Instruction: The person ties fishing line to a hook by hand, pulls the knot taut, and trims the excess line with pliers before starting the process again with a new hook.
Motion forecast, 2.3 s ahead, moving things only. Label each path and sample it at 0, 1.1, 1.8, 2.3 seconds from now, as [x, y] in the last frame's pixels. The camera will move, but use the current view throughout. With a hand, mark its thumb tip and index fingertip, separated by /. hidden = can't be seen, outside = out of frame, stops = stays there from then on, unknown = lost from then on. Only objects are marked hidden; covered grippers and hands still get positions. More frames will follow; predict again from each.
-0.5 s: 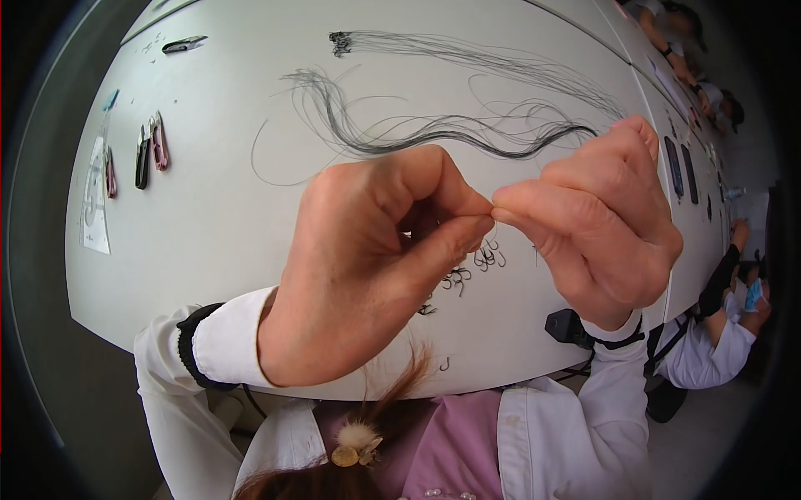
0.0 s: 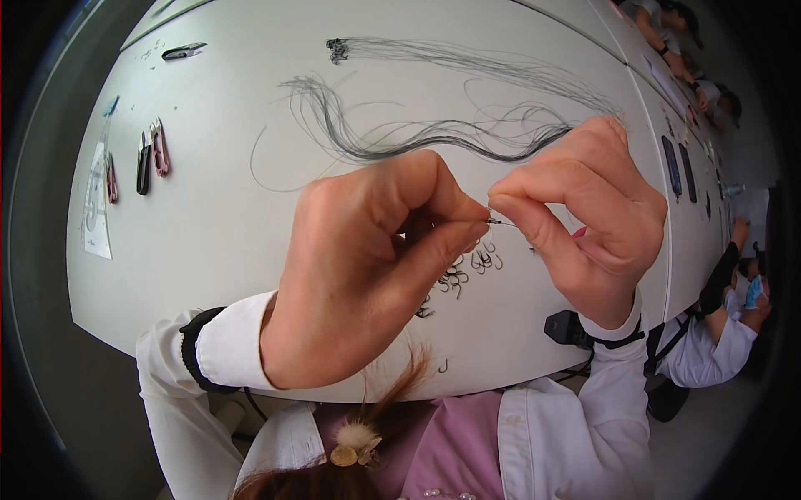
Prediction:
small dark fishing hook: [492, 221] [479, 198] [492, 220] [493, 216]
left hand: [462, 231]/[453, 230] [440, 210]/[442, 204] [453, 219]/[443, 231] [454, 213]/[450, 222]
right hand: [510, 202]/[518, 185] [489, 229]/[496, 221] [508, 211]/[525, 192] [497, 212]/[507, 205]

